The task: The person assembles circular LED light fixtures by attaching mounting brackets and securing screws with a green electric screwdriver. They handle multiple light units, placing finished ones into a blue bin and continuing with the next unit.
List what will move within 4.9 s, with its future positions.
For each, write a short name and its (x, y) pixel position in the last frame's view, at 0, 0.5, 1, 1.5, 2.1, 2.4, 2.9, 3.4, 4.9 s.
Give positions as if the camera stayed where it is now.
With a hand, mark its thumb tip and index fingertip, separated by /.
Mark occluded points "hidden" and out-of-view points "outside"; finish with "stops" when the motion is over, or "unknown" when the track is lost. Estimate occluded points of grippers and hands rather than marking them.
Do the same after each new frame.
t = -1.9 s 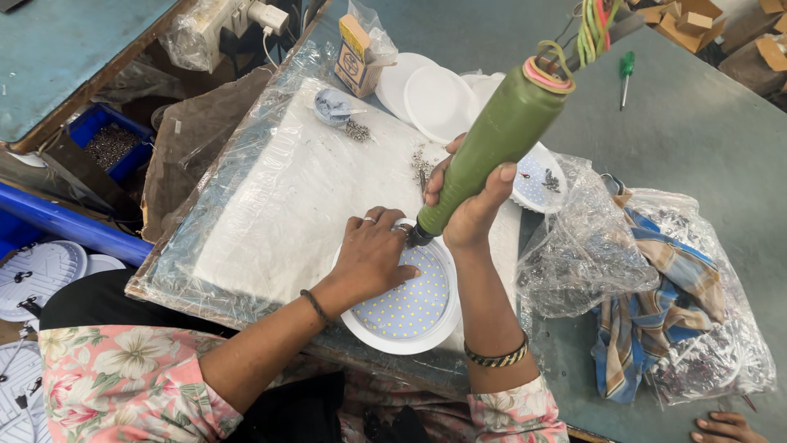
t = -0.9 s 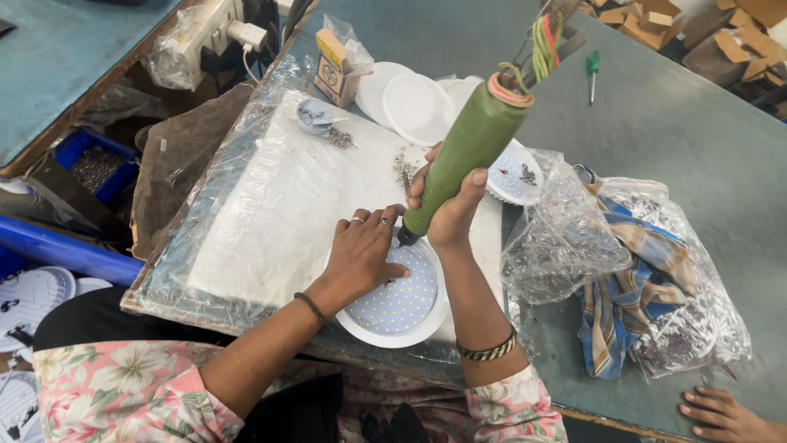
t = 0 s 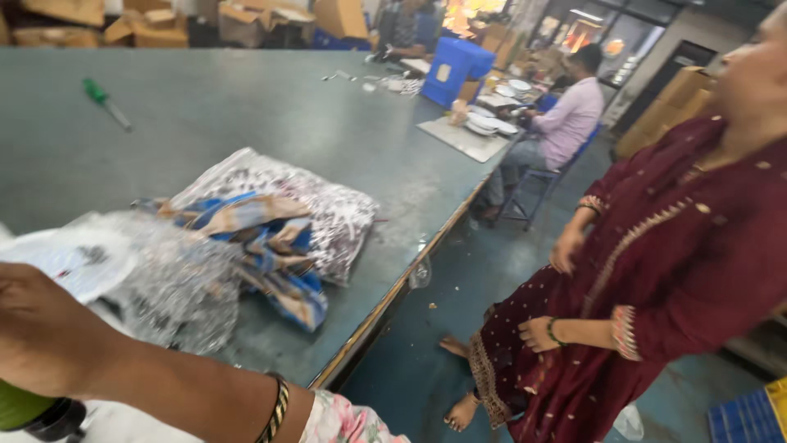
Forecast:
green electric screwdriver: (18, 406) (40, 329) (48, 215) (36, 249) (62, 285) outside (84, 208) (82, 214) (209, 285)
round white LED light fixture: (101, 426) (79, 418) outside outside outside outside outside outside outside
left hand: (157, 363)/(106, 315) (138, 384)/(99, 357) (99, 428)/(73, 391) (106, 424)/(72, 382) (106, 436)/(68, 391) (107, 442)/(68, 411) (95, 427)/(76, 390) outside outside
right hand: (145, 195)/(98, 201) (22, 242)/(2, 239) (96, 230)/outside (74, 268)/(3, 287) (93, 298)/(19, 305) (33, 325)/outside (143, 230)/(56, 269) (144, 249)/(50, 285) (292, 289)/(133, 357)

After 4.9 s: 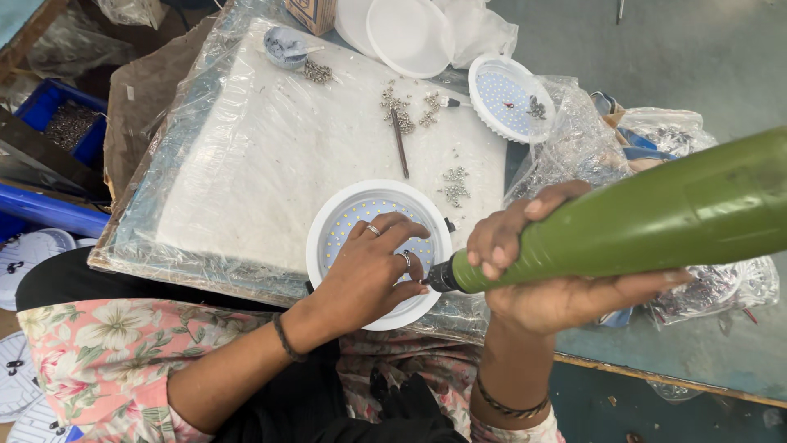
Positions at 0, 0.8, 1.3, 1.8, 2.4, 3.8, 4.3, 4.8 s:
green electric screwdriver: (646, 224) (579, 226) (588, 263) (571, 230) (562, 228) (632, 190) (580, 225) (576, 234)
left hand: (420, 296)/(412, 281) (421, 303)/(422, 260) (414, 334)/(415, 233) (418, 333)/(416, 230) (427, 336)/(421, 230) (410, 271)/(408, 261) (396, 272)/(399, 247) (395, 269)/(397, 246)
right hand: (706, 289)/(540, 227) (592, 289)/(505, 214) (595, 319)/(511, 232) (579, 291)/(495, 218) (581, 283)/(481, 222) (653, 254)/(545, 191) (602, 276)/(502, 217) (589, 288)/(495, 221)

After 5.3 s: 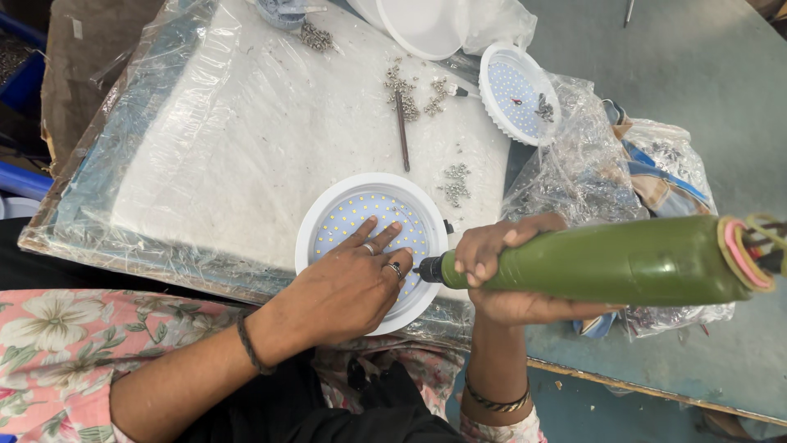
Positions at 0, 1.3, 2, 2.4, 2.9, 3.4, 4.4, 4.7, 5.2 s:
green electric screwdriver: (609, 263) (645, 268) (597, 301) (588, 242) (720, 306) (694, 298) (624, 277) (616, 307) (684, 293)
round white LED light fixture: (371, 251) (378, 266) (371, 248) (373, 263) (382, 269) (382, 269) (376, 265) (376, 265) (387, 277)
left hand: (394, 282)/(396, 259) (405, 292)/(404, 264) (399, 282)/(394, 264) (399, 287)/(397, 262) (423, 303)/(415, 291) (424, 305)/(421, 296) (429, 333)/(422, 272) (428, 333)/(429, 265) (407, 297)/(410, 265)
right hand: (630, 316)/(516, 247) (670, 331)/(539, 251) (593, 368)/(500, 266) (612, 298)/(524, 225) outside/(620, 284) (746, 369)/(587, 277) (625, 347)/(535, 252) (617, 367)/(533, 262) (743, 367)/(642, 264)

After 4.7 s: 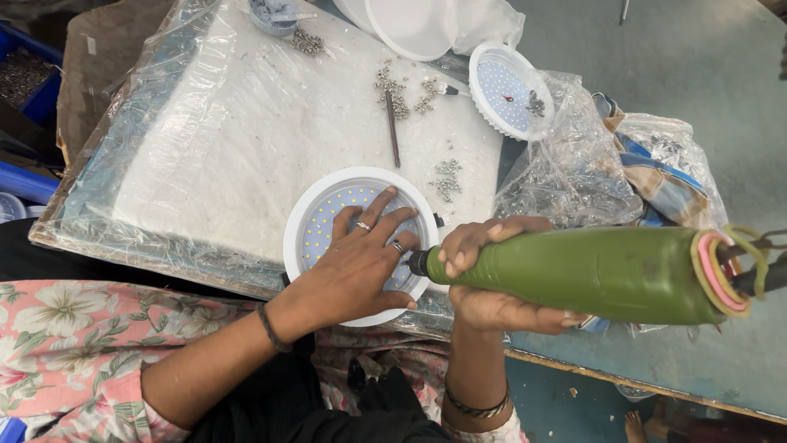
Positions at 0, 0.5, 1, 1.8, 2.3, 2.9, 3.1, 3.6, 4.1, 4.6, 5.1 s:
green electric screwdriver: (584, 272) (641, 249) (595, 218) (590, 208) (584, 255) (558, 279) (555, 280) (536, 276) (526, 343) (538, 329) (521, 298)
round white LED light fixture: (360, 246) (368, 254) (368, 251) (374, 256) (365, 253) stops
left hand: (412, 312)/(412, 247) (387, 273)/(390, 242) (348, 287)/(342, 281) (356, 278)/(344, 262) (350, 317)/(333, 308) (358, 335)/(331, 324) (359, 335)/(333, 324) (346, 347)/(352, 298) (337, 331)/(341, 281) (337, 321)/(342, 280) (333, 309)/(343, 276)
right hand: (586, 330)/(505, 234) (701, 319)/(599, 222) (654, 290)/(528, 213) (720, 273)/(551, 205) (709, 326)/(515, 254) (640, 343)/(474, 278) (644, 348)/(470, 276) (573, 347)/(458, 259) (542, 408)/(440, 299) (559, 396)/(450, 294) (538, 369)/(423, 276)

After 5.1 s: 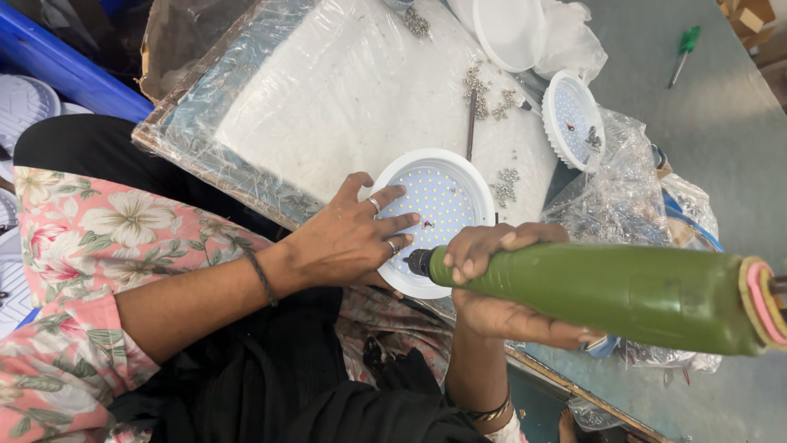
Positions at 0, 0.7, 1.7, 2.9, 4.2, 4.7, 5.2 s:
green electric screwdriver: (609, 289) (604, 314) (647, 261) (727, 187) (625, 146) (597, 135) (567, 138)
left hand: (387, 265)/(403, 238) (386, 268)/(401, 238) (407, 282)/(406, 274) (419, 218)/(403, 203) (419, 235)/(411, 193) (412, 229)/(408, 189) (409, 227)/(416, 178)
right hand: (605, 356)/(513, 250) (604, 369)/(513, 260) (711, 331)/(587, 242) (758, 266)/(623, 182) (641, 216)/(540, 137) (614, 196)/(514, 131) (578, 189)/(496, 127)

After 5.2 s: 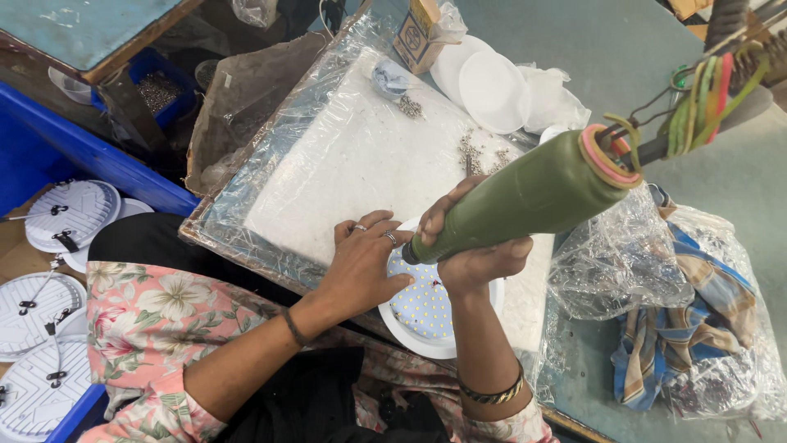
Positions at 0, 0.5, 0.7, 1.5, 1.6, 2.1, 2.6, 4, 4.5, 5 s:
green electric screwdriver: (523, 197) (526, 199) (604, 245) (649, 278) (636, 280) (640, 311) (632, 303) (599, 339) (590, 344) (577, 336)
left hand: (408, 283)/(410, 237) (406, 281)/(416, 235) (407, 270)/(420, 235) (410, 312)/(409, 311) (409, 309)/(410, 309) (404, 307)/(406, 304) (404, 300)/(405, 302) (411, 346)/(395, 335) (414, 338)/(401, 330) (397, 357)/(402, 311)
right hand: (536, 240)/(466, 192) (554, 245)/(479, 193) (621, 303)/(535, 224) (725, 344)/(610, 298) (679, 346)/(584, 298) (704, 386)/(612, 298) (663, 367)/(563, 290) (699, 412)/(542, 321) (661, 425)/(529, 318) (615, 407)/(513, 304)

